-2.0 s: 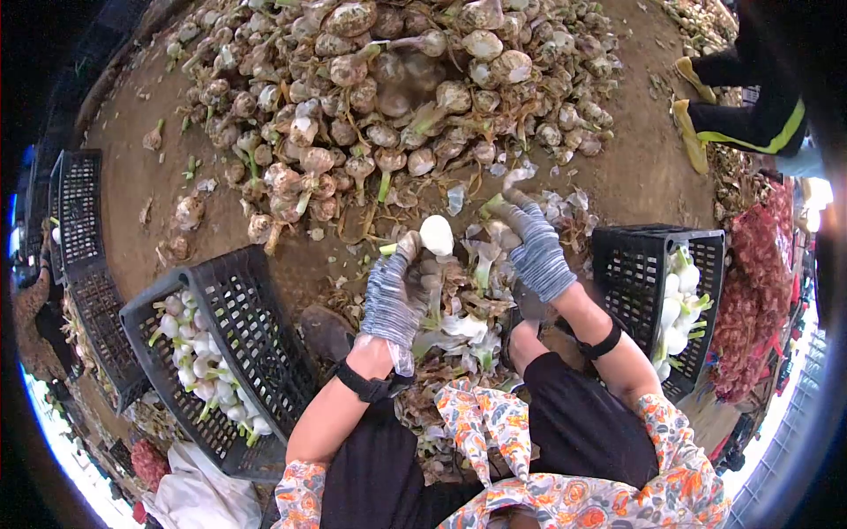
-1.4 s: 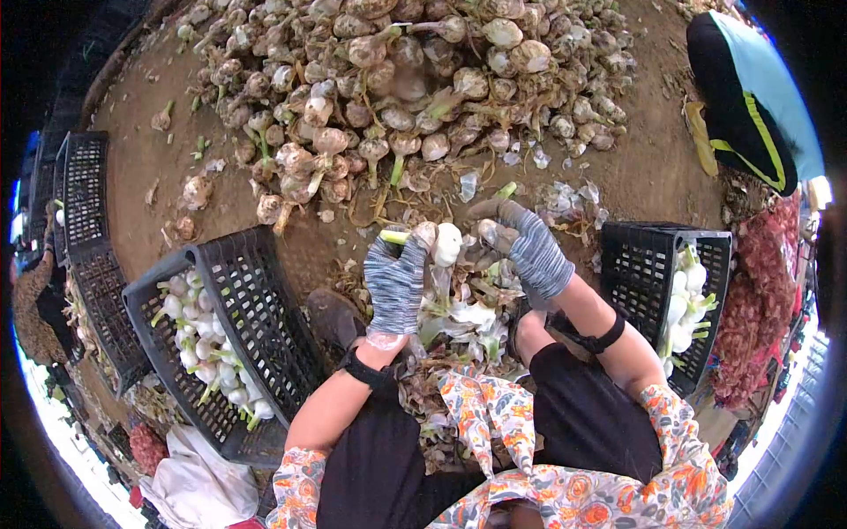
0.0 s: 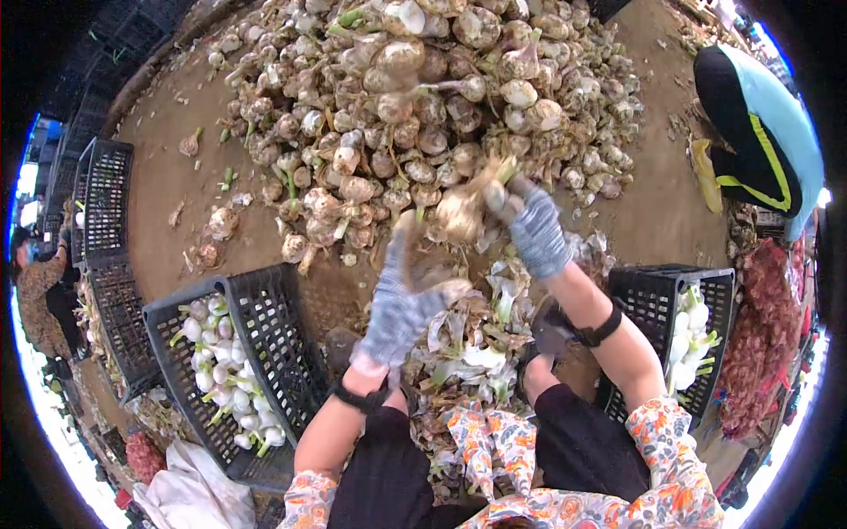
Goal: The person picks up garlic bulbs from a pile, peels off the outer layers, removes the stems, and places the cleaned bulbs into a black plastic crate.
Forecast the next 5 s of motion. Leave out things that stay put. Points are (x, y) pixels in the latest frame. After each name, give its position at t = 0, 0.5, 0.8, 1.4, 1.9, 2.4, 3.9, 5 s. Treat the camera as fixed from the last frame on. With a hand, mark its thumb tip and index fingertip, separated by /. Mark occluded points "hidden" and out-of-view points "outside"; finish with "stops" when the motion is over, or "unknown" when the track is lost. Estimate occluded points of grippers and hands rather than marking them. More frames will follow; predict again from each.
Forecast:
garlic bulb: (459, 212) (446, 265) (439, 279) (459, 293) (450, 280) (444, 283) hidden hidden
garlic bulb: hidden hidden hidden hidden hidden hidden (339, 220) (439, 300)
left hand: (462, 286)/(415, 217) (469, 292)/(439, 240) (406, 248)/(445, 259) (435, 269)/(458, 267) (444, 273)/(440, 262) (423, 283)/(441, 271) (357, 232)/(329, 204) (422, 263)/(452, 292)
right hand: (489, 194)/(489, 184) (471, 255)/(468, 242) (473, 293)/(463, 273) (488, 306)/(478, 293) (480, 301)/(471, 280) (509, 363)/(487, 345) (534, 303)/(528, 289) (473, 310)/(472, 285)

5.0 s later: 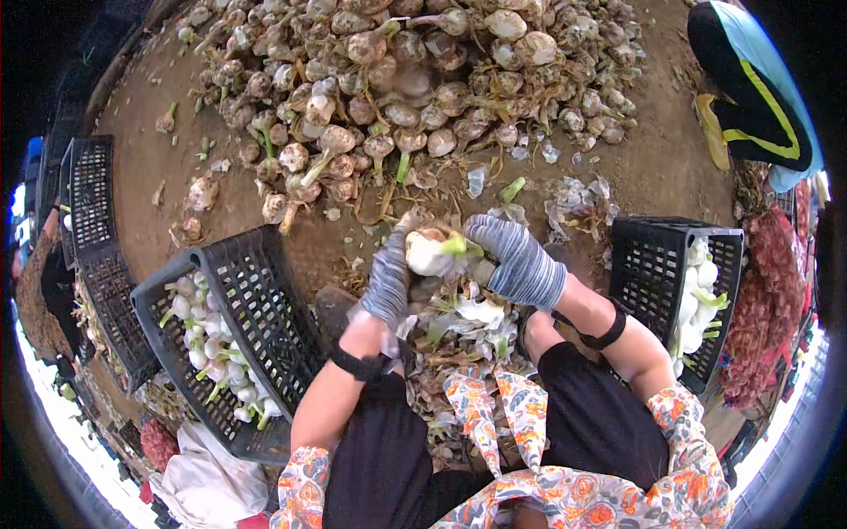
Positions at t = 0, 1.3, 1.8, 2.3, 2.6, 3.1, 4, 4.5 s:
garlic bulb: (426, 251) (458, 261) (429, 228) (428, 238) (200, 342) hidden hidden hidden
garlic bulb: (337, 139) (337, 139) (337, 139) (337, 139) (337, 139) (333, 140) (432, 230) (427, 227)
left hand: (405, 211)/(441, 242) (428, 251)/(434, 235) (403, 225)/(415, 225) (399, 230)/(398, 230) (195, 360)/(178, 358) (322, 178)/(312, 158) (458, 265)/(418, 202) (433, 253)/(422, 207)
right hand: (464, 261)/(462, 234) (491, 284)/(482, 256) (512, 224)/(487, 227) (481, 218)/(487, 210) (470, 247)/(472, 239) (471, 248)/(458, 225) (459, 217)/(456, 211) (463, 229)/(454, 215)

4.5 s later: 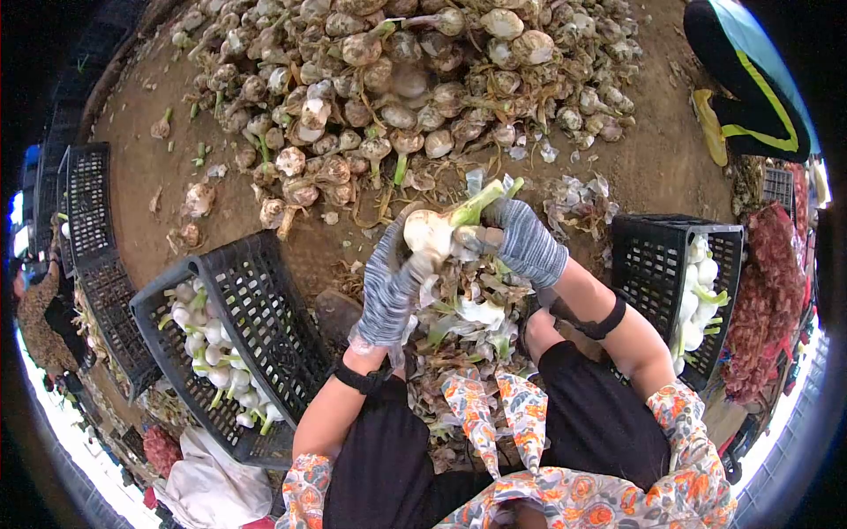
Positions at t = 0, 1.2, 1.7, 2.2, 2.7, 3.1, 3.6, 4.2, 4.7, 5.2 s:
garlic bulb: (426, 231) (459, 261) (438, 226) (456, 242) (687, 271) hidden hidden hidden hidden hidden
garlic bulb: (335, 171) (335, 171) (335, 171) (335, 171) (335, 171) (328, 160) (442, 245) (438, 242) (436, 247) (447, 258)
left hand: (433, 258)/(421, 211) (455, 277)/(447, 262) (411, 227)/(416, 214) (425, 244)/(430, 231) (400, 230)/(375, 196) (353, 182)/(332, 151) (436, 255)/(438, 226) (423, 241)/(436, 217) (391, 209)/(396, 209) (449, 253)/(436, 236)
right hand: (462, 233)/(453, 218) (500, 204)/(485, 207) (554, 250)/(532, 233) (509, 208)/(509, 187) (683, 273)/(685, 243) (565, 274)/(567, 249) (455, 225)/(450, 218) (473, 240)/(463, 231) (462, 262)/(460, 254) (475, 250)/(464, 238)

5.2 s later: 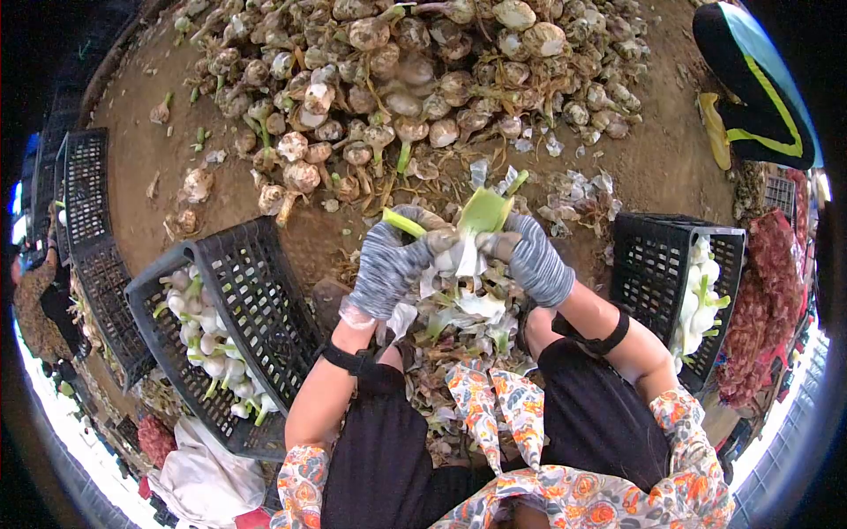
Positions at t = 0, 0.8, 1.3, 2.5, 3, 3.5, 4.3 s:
garlic bulb: (451, 249) (396, 220) (262, 295) hidden hidden hidden hidden
garlic bulb: (379, 135) (379, 135) (379, 135) (400, 157) (422, 216) (416, 221) (408, 223)
left hand: (454, 243)/(441, 226) (357, 214)/(388, 202) (251, 305)/(235, 301) (380, 219)/(347, 190) (436, 246)/(403, 186) (421, 243)/(405, 191) (390, 214)/(413, 198)
right hand: (480, 241)/(469, 228) (448, 248)/(455, 229) (445, 239)/(442, 221) (409, 131)/(411, 129) (427, 194)/(431, 182) (449, 209)/(446, 198) (432, 232)/(427, 221)

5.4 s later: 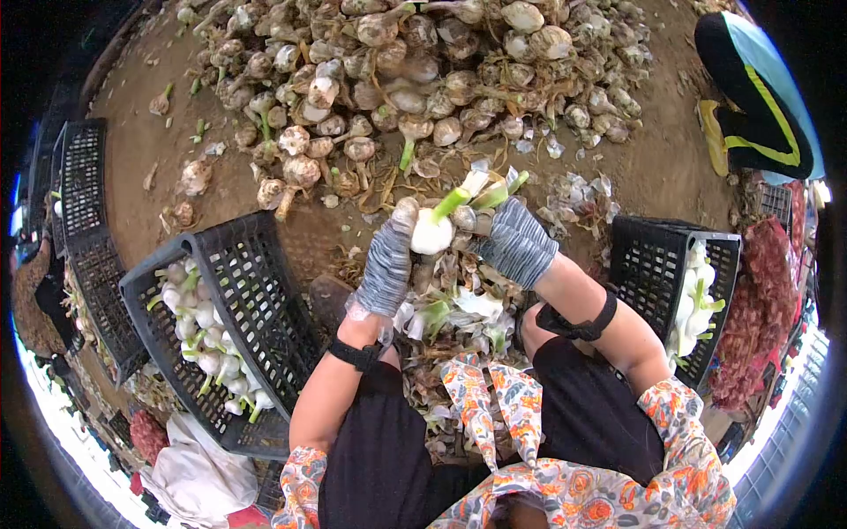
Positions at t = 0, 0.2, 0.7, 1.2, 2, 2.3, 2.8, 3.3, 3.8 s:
garlic bulb: (431, 231) (438, 226) (456, 235) (450, 229) (446, 236) (453, 215) (448, 243) (395, 214) hidden
left hand: (403, 202)/(435, 213) (410, 223)/(407, 197) (436, 245)/(439, 209) (457, 251)/(444, 210) (449, 248)/(433, 214) (446, 235)/(427, 207) (417, 237)/(432, 215) (367, 225)/(381, 217) (334, 224)/(301, 200)
right hand: (454, 216)/(450, 204) (469, 209)/(461, 201) (522, 187)/(504, 177) (457, 230)/(459, 209) (477, 224)/(470, 205) (475, 225)/(474, 214) (498, 243)/(482, 208) (481, 275)/(465, 267) (418, 224)/(417, 203)

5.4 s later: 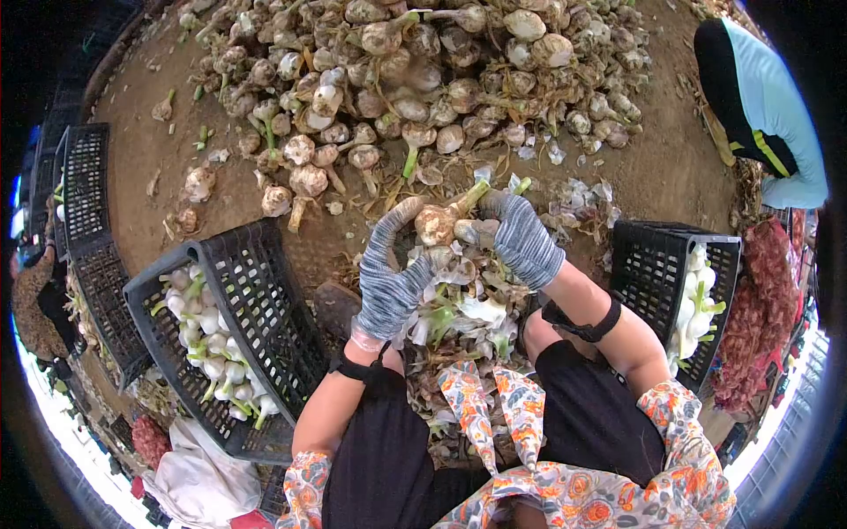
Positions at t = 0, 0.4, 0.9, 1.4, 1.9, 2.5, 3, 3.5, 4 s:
garlic bulb: (435, 225) (424, 237) (432, 247) (439, 218) (433, 234) (462, 248) (463, 255) (463, 256) (436, 233)
left hand: (444, 251)/(417, 206) (386, 202)/(430, 224) (405, 213)/(448, 228) (430, 225)/(417, 203) (403, 231)/(421, 211) (445, 251)/(444, 230) (445, 248)/(445, 228) (447, 251)/(443, 237) (412, 238)/(429, 232)
right hand: (458, 224)/(462, 216) (452, 255)/(448, 239) (479, 239)/(452, 226) (474, 257)/(456, 233) (484, 281)/(473, 285) (466, 232)/(461, 227) (488, 239)/(478, 226) (496, 259)/(485, 251) (480, 279)/(473, 264)

